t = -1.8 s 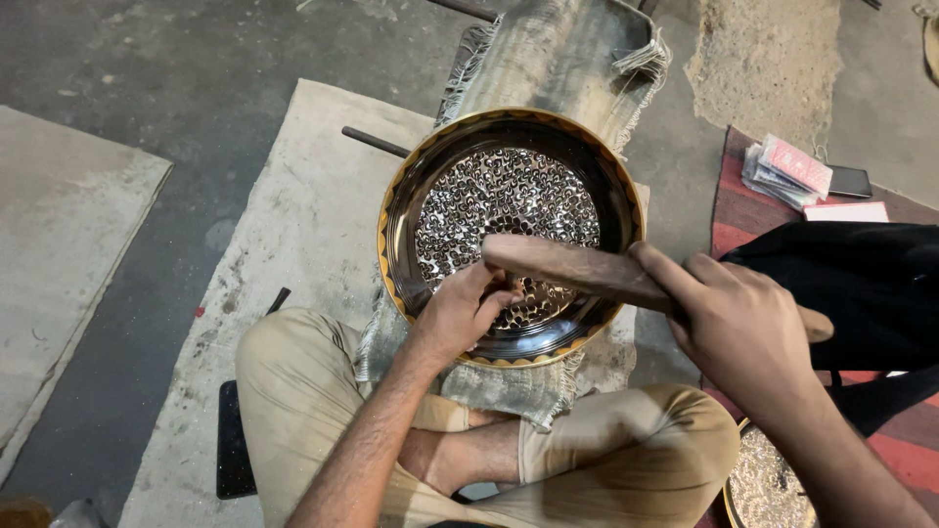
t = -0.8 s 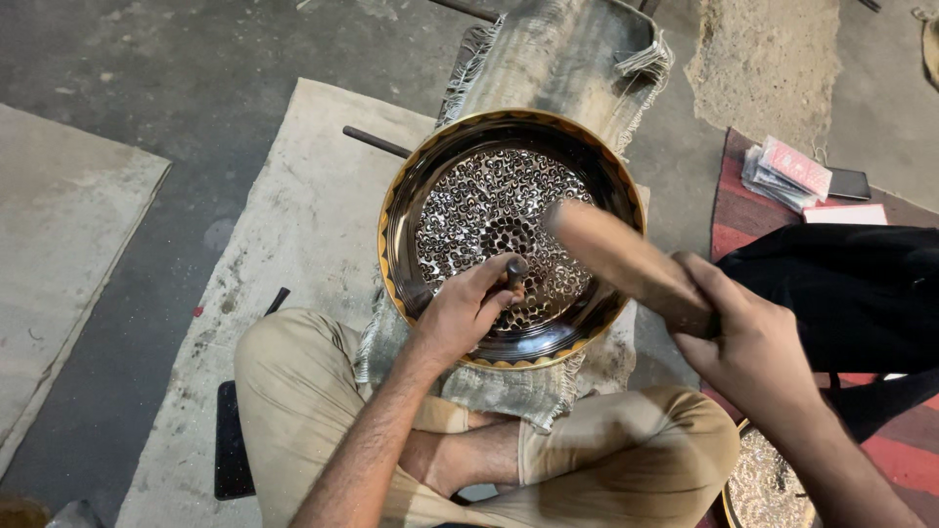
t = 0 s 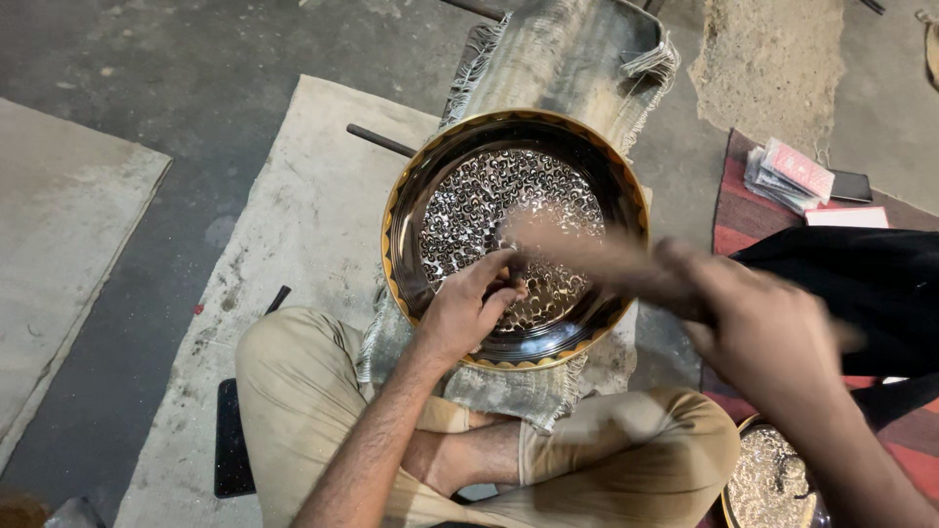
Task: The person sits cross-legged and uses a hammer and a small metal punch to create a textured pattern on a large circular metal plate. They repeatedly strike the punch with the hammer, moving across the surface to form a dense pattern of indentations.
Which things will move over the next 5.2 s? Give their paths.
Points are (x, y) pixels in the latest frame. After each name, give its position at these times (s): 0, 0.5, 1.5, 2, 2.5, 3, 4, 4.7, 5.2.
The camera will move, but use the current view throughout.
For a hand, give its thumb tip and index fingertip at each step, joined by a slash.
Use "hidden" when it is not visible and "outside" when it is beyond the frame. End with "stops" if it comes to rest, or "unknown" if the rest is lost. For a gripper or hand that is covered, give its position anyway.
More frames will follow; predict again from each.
wooden mallet stick: (668, 282) (661, 367) (626, 334) (663, 361) (681, 373) (700, 387) (646, 380) (632, 353) (663, 369)
small metal punch: (516, 273) (544, 296) (538, 295) (553, 299) (553, 299) (559, 305) (549, 309) stops
left hand: (517, 291)/(516, 249) (536, 318)/(558, 285) (539, 322)/(560, 281) (534, 322)/(564, 285) (532, 321)/(565, 285) (535, 320)/(572, 289) (530, 331)/(558, 295) stops
right hand: (686, 321)/(672, 247) (618, 424)/(663, 375) (641, 382)/(659, 331) (635, 389)/(679, 352) (643, 400)/(687, 356) (643, 407)/(677, 405) (632, 419)/(670, 381) (621, 394)/(644, 353) (626, 393)/(677, 352)

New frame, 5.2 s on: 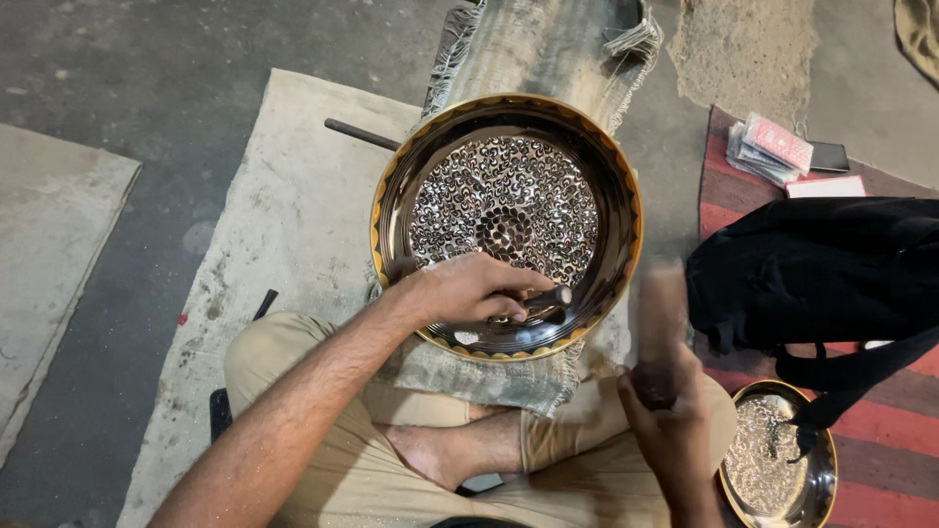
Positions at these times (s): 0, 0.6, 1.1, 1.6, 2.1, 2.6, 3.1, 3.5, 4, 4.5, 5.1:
wooden mallet stick: (659, 349) (655, 359) (645, 356) (646, 350) (646, 347) (647, 311) (649, 309) (661, 313) (642, 377) (616, 369) (620, 372)
small metal punch: (546, 299) (546, 299) (544, 295) (545, 296) (530, 276) (530, 277) (526, 281) (529, 284) (542, 311) stops
left hand: (525, 319)/(557, 284) (526, 320)/(560, 286) (525, 314)/(555, 278) (526, 315)/(554, 283) (524, 305)/(537, 260) (520, 304)/(536, 262) (521, 306)/(532, 267) (521, 312)/(534, 271) (514, 329)/(548, 302) (524, 333)/(558, 305) (523, 334)/(558, 307)
right hand: (624, 375)/(672, 332) (626, 391)/(657, 354) (659, 397)/(682, 351) (643, 384)/(673, 340) (647, 388)/(670, 337) (649, 358)/(676, 294) (651, 353)/(676, 289) (648, 357)/(679, 299) (602, 429)/(627, 401) (599, 411)/(626, 387) (611, 417)/(645, 381)

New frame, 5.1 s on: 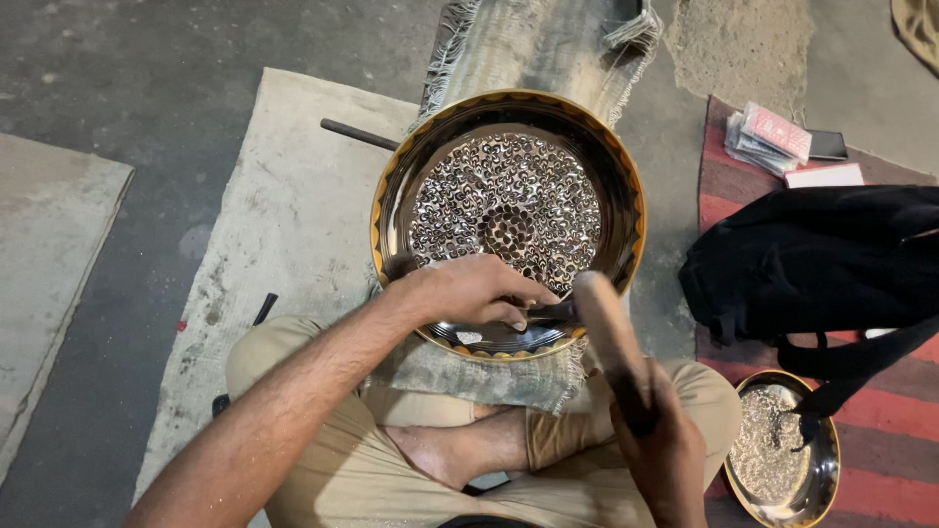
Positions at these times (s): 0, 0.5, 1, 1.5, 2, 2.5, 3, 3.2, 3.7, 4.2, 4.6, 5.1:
wooden mallet stick: (624, 367) (634, 375) (666, 393) (679, 393) (660, 361) (696, 259) (611, 262) (619, 275) (619, 277) (625, 293) (662, 298) (653, 288)
small metal punch: (547, 312) (552, 315) (549, 314) (549, 313) (505, 270) (507, 276) (507, 275) (506, 277) stops
left hand: (526, 332)/(560, 304) (526, 330)/(558, 304) (523, 328)/(560, 304) (523, 327)/(556, 302) (517, 297)/(506, 249) (512, 299)/(506, 256) (509, 301)/(503, 257) (512, 301)/(508, 256) (510, 302)/(503, 259) (513, 303)/(504, 254) (512, 300)/(504, 253) (516, 301)/(515, 257)
right hand: (615, 412)/(649, 375) (612, 415)/(634, 395) (620, 418)/(659, 382) (621, 411)/(659, 403) (633, 403)/(673, 355) (645, 312)/(673, 254) (636, 304)/(630, 240) (643, 311)/(627, 248) (635, 316)/(641, 252) (652, 328)/(652, 268) (690, 331)/(677, 273) (674, 325)/(681, 257)

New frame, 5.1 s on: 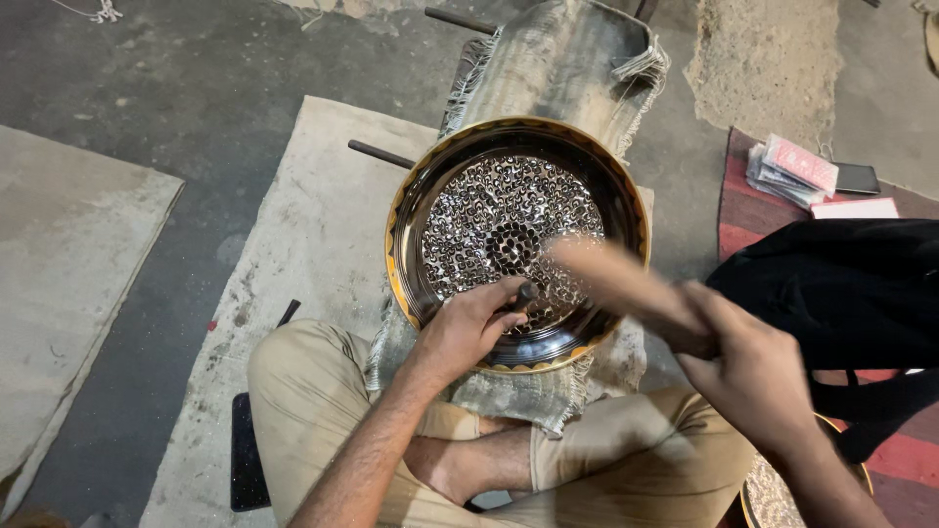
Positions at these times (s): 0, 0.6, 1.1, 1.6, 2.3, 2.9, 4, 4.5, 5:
wooden mallet stick: (660, 311) (647, 302) (653, 261) (635, 281) (647, 309) (673, 308) (619, 252) (647, 293) (714, 222)
small metal punch: (522, 298) (527, 298) (519, 290) (523, 289) (522, 294) (526, 292) (455, 276) (500, 291) (501, 286)
left hand: (525, 319)/(525, 275) (528, 318)/(525, 278) (525, 311)/(520, 272) (526, 312)/(520, 271) (527, 314)/(525, 265) (527, 316)/(531, 270) (479, 301)/(463, 265) (508, 304)/(503, 275) (504, 303)/(501, 269)
right hand: (681, 349)/(688, 280) (666, 333)/(661, 275) (665, 313)/(667, 253) (665, 320)/(658, 248) (675, 346)/(658, 269) (683, 349)/(692, 269) (627, 300)/(645, 237) (643, 338)/(677, 287) (669, 291)/(711, 202)

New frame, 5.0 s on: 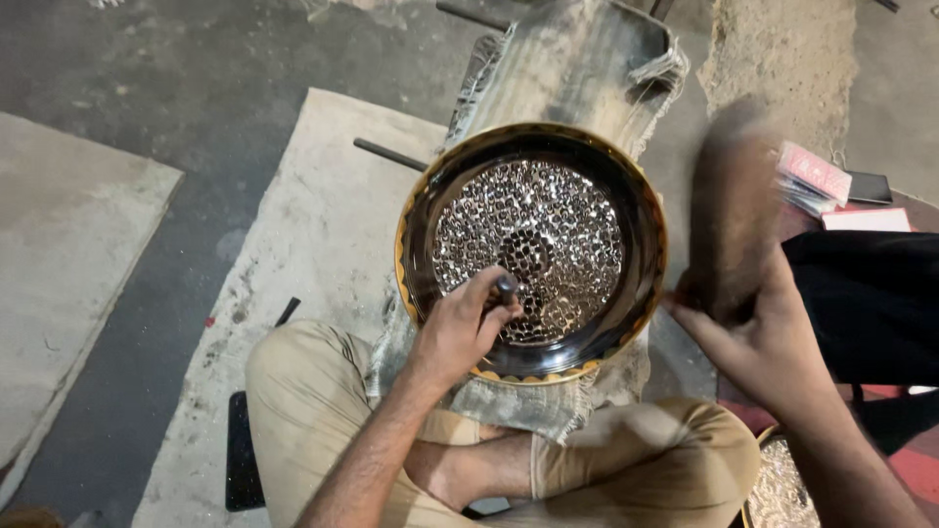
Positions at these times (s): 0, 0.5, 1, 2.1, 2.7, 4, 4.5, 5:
wooden mallet stick: (731, 235) (655, 289) (639, 284) (676, 298) (661, 290) (644, 231) (629, 230) (639, 244)
small metal punch: (506, 290) (508, 294) (510, 292) (517, 294) (513, 295) (492, 293) stops
left hand: (508, 307)/(506, 273) (511, 308)/(503, 271) (511, 310)/(505, 269) (516, 313)/(515, 272) (513, 308)/(511, 277) (510, 302)/(491, 296) (507, 303)/(494, 288) (510, 301)/(492, 286)
right hand: (682, 305)/(729, 214) (689, 312)/(647, 247) (669, 328)/(649, 241) (708, 330)/(670, 260) (688, 313)/(658, 250) (669, 241)/(595, 196) (645, 243)/(610, 191) (673, 258)/(628, 202)

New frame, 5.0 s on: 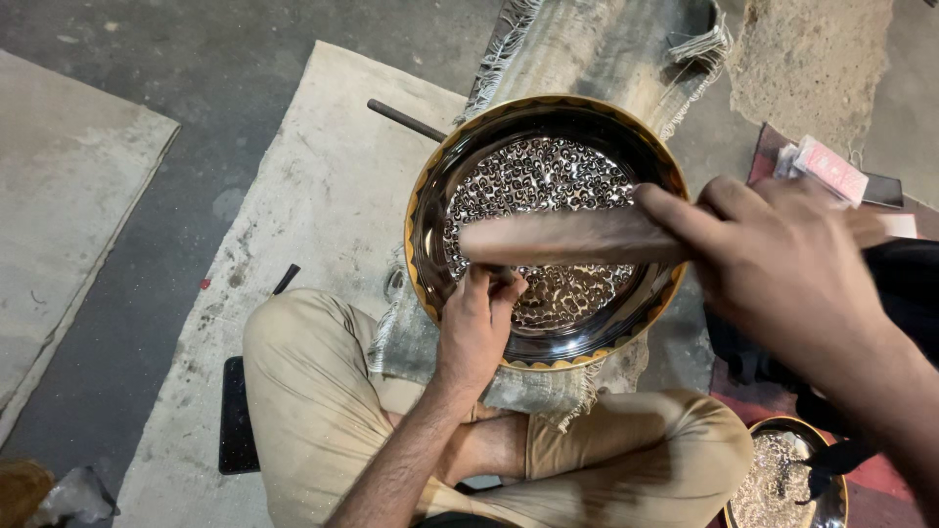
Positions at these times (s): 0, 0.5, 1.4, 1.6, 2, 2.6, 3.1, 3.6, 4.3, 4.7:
wooden mallet stick: (660, 235) (692, 246) (668, 236) (661, 229) (679, 262) (679, 349) (701, 295) (694, 296) (699, 304) (701, 306)
small metal punch: (500, 273) (502, 271) (505, 267) (506, 260) (477, 253) (565, 268) (563, 259) (563, 261) stops
left hand: (517, 283)/(500, 266) (515, 287)/(506, 267) (513, 281)/(513, 262) (512, 280)/(510, 251) (508, 265)/(487, 236) (553, 295)/(575, 253) stops
right hand: (693, 251)/(653, 189) (717, 266)/(656, 201) (688, 258)/(659, 192) (685, 265)/(658, 177) (726, 315)/(708, 226) (640, 402)/(688, 359) (680, 349)/(712, 304) (673, 346)/(718, 286) stops

